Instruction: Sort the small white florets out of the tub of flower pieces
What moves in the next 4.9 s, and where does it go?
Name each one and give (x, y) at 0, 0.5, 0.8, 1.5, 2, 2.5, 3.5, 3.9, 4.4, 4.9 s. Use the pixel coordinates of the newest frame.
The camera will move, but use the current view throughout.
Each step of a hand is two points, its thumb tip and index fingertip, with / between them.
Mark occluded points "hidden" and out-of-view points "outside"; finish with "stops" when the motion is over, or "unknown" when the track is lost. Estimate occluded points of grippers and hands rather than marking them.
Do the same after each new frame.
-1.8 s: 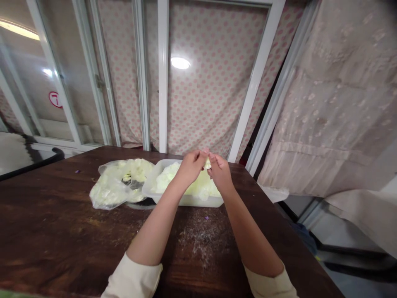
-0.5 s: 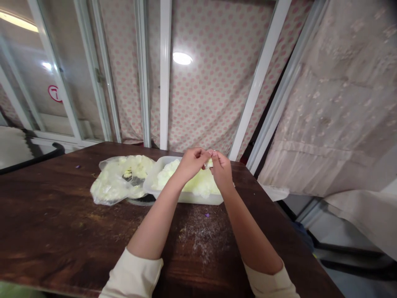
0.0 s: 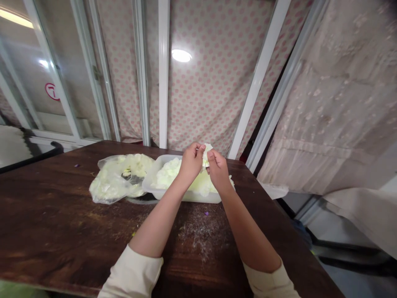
left hand: (205, 146)/(203, 153) (187, 151)/(184, 158) (212, 153)/(208, 162) (205, 148)/(203, 159) (203, 146)/(202, 156) (212, 151)/(208, 160) (201, 146)/(201, 155) (210, 150)/(207, 158) (200, 146)/(200, 155) (200, 145)/(198, 156)

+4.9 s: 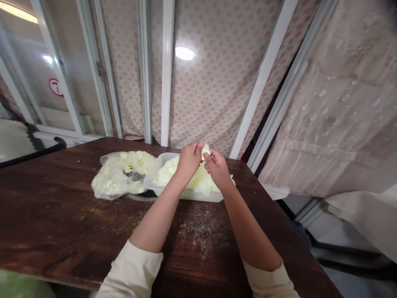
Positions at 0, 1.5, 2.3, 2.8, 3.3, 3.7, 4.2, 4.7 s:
stack of small white florets: (205, 152) (209, 158) (210, 160) (208, 156) (207, 157) (212, 159) (207, 156) (208, 157)
left hand: (202, 144)/(200, 154) (210, 147)/(206, 157) (210, 150)/(208, 159) (196, 144)/(198, 149) (205, 147)/(202, 157) (211, 149)/(208, 158) (209, 147)/(207, 157) (207, 144)/(205, 157)
right hand: (204, 153)/(206, 160) (212, 149)/(206, 159) (213, 150)/(208, 158) (211, 150)/(210, 160) (206, 152)/(207, 161) (214, 149)/(210, 159) (210, 151)/(207, 158) (210, 150)/(209, 158)

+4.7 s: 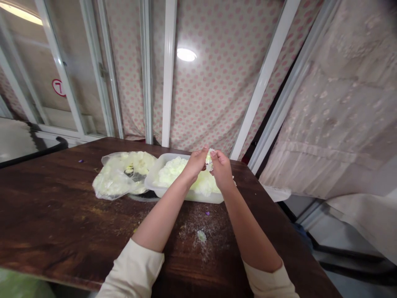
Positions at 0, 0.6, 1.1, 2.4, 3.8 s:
small white floret: (202, 236) (202, 236) (202, 236) (202, 236) (206, 199)
left hand: (209, 144)/(207, 158) (212, 150)/(210, 156) (177, 157)/(173, 161) (195, 142)/(194, 144) (206, 202)/(207, 205)
right hand: (212, 151)/(210, 158) (213, 150)/(210, 156) (212, 162)/(215, 167) (201, 182)/(204, 189) unknown

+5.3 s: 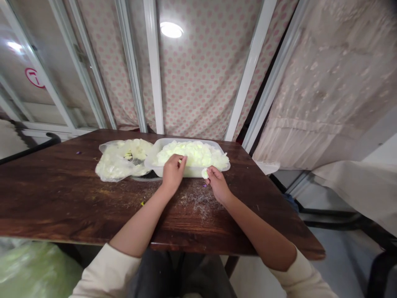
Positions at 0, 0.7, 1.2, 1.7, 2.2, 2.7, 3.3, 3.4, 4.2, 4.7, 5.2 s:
left hand: (187, 159)/(187, 162) (205, 170)/(203, 178) (204, 171)/(201, 181) (205, 170)/(201, 180) (202, 173)/(200, 180) (207, 174)/(204, 181) (200, 167)/(197, 172) (201, 168)/(198, 174) (198, 171)/(199, 170) (189, 161)/(191, 162) (199, 170)/(199, 168)
right hand: (207, 169)/(207, 178) (206, 171)/(205, 181) (202, 172)/(200, 177) (205, 171)/(202, 182) (201, 173)/(202, 178) (206, 170)/(203, 180) (203, 171)/(203, 177) (205, 170)/(205, 177) (203, 172)/(205, 176) (207, 170)/(207, 177) (201, 175)/(202, 182)

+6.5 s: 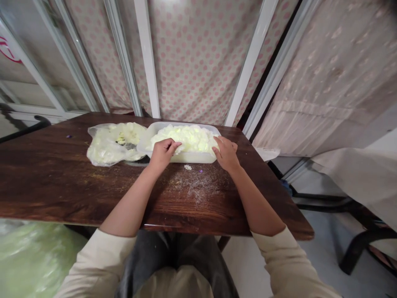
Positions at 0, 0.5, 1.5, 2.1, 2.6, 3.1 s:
left hand: (180, 143)/(173, 152) (168, 139)/(164, 132) (136, 135)/(123, 125) (143, 152)/(136, 150) (147, 151)/(139, 147) unknown
right hand: (214, 147)/(214, 139) (220, 146)/(224, 139) (216, 153)/(221, 139) (219, 150)/(221, 140) (215, 152)/(214, 150) (217, 151)/(220, 142)

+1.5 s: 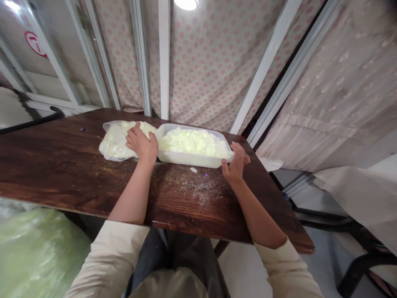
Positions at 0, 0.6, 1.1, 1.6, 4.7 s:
left hand: (150, 135)/(139, 124) (152, 151)/(145, 149) (156, 151)/(148, 146) unknown
right hand: (223, 159)/(229, 146) (226, 156)/(228, 147) (222, 158)/(220, 155) (224, 157)/(227, 148) (236, 157)/(234, 157)

